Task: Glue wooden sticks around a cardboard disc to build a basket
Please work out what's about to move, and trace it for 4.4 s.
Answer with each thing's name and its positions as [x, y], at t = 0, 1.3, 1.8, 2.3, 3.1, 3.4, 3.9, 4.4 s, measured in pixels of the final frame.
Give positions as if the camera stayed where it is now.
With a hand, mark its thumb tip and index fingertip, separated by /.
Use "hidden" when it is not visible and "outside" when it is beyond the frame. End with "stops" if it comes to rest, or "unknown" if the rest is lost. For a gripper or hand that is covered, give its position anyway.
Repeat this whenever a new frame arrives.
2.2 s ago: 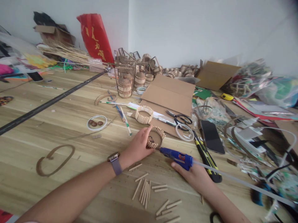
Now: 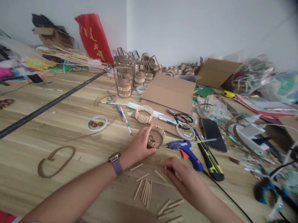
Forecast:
round cardboard and stick basket: [156, 137] [156, 137] [156, 137] [155, 138] [153, 143] stops
blue hot glue gun: [183, 147] [183, 147] [183, 147] [182, 147] [184, 145] [190, 141] [184, 141] [191, 152]
short wooden stick: [164, 168] [159, 145] [159, 145] hidden hidden hidden hidden hidden
left hand: [153, 149]/[153, 125] [154, 148]/[154, 126] [154, 148]/[153, 125] [152, 148]/[151, 124] [150, 158]/[149, 126] [148, 161]/[150, 129] [143, 154]/[145, 130] [149, 159]/[151, 126]
right hand: [167, 170]/[162, 173] [161, 146]/[158, 147] [160, 145]/[158, 147] [181, 144]/[181, 148] [189, 155]/[189, 153] [194, 152]/[195, 147] [189, 152]/[191, 147] [183, 160]/[188, 164]

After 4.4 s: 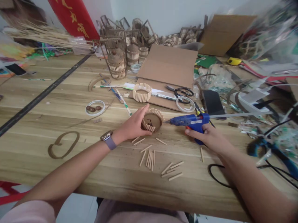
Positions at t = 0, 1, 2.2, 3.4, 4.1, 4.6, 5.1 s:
round cardboard and stick basket: [152, 121] [155, 115] stops
blue hot glue gun: [191, 122] [184, 126] [179, 134] [178, 134] [181, 131] [190, 122] [186, 117]
left hand: [151, 134]/[150, 104] [151, 126]/[151, 100] stops
right hand: [183, 130]/[188, 133] [176, 132]/[173, 129] [174, 138]/[175, 138] [173, 138]/[177, 139] [175, 135]/[179, 138] [189, 127]/[194, 137] unknown

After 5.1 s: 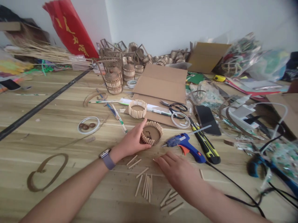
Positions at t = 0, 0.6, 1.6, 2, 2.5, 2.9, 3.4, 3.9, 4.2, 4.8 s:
short wooden stick: [160, 159] [162, 155] [153, 142] [153, 142] [153, 143] [152, 144] hidden hidden hidden hidden
bunch of short wooden sticks: [152, 188] [152, 188] [152, 188] [152, 188] [152, 188] [152, 188] [152, 188] [147, 187] [138, 177] [143, 178]

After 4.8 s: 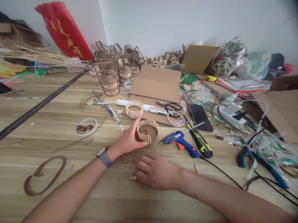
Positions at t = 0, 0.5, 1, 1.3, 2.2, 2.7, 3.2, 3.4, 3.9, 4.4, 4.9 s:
round cardboard and stick basket: [148, 131] [143, 117] [143, 142] [140, 150] [143, 139] stops
blue hot glue gun: [177, 138] [177, 138] [177, 138] [178, 140] [182, 147] [172, 158] [157, 163] [156, 163] [179, 154] [175, 151] [170, 155]
bunch of short wooden sticks: [141, 175] [137, 150] [143, 137] [148, 127] stops
left hand: [146, 142]/[141, 116] [146, 132]/[130, 101] [141, 161]/[134, 119] [136, 162]/[139, 134] [142, 150]/[141, 124] [144, 154]/[140, 124] [145, 153]/[147, 134] [146, 154]/[146, 133] [147, 157]/[137, 122] [144, 152]/[139, 122] [144, 151]/[138, 121]
right hand: [135, 180]/[142, 176] [133, 151]/[134, 151] [149, 119]/[150, 119] [179, 135]/[185, 140] [177, 156]/[173, 153] [169, 169]/[157, 153] [159, 179]/[144, 150] [159, 180]/[144, 152] [172, 164]/[171, 163] [168, 159]/[164, 155] [165, 160]/[164, 153]

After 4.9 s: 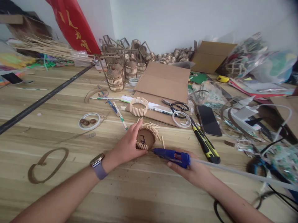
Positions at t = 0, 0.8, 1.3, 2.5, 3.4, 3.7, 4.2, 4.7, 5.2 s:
blue hot glue gun: [174, 157] [173, 157] [173, 157] [189, 130] stops
short wooden stick: [163, 141] [163, 141] [163, 141] [163, 141] [166, 146] [165, 147] [157, 151] [151, 149] [150, 148]
right hand: [167, 162]/[166, 154] [167, 162]/[165, 155] [166, 162]/[166, 156] [191, 138]/[191, 138] [170, 146]/[169, 150] [171, 149]/[169, 151] [161, 151]/[158, 153] [154, 149]/[151, 151] [154, 148]/[151, 150]

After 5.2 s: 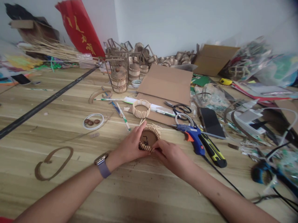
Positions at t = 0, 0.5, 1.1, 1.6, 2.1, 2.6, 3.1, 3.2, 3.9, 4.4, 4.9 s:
blue hot glue gun: [192, 132] [192, 132] [192, 132] [191, 133] [195, 129] [199, 150] [182, 158] [180, 158] [175, 158] stops
left hand: [152, 154]/[146, 121] [152, 154]/[147, 121] [148, 152]/[147, 122] [148, 151]/[147, 122] [147, 148]/[147, 122] stops
right hand: [156, 149]/[154, 151] [155, 148]/[153, 151] [167, 143]/[162, 138] [190, 140]/[197, 146] [197, 139]/[197, 142] [186, 153]/[185, 152] [172, 161]/[171, 160] [171, 160]/[169, 160] [168, 161]/[168, 163] stops

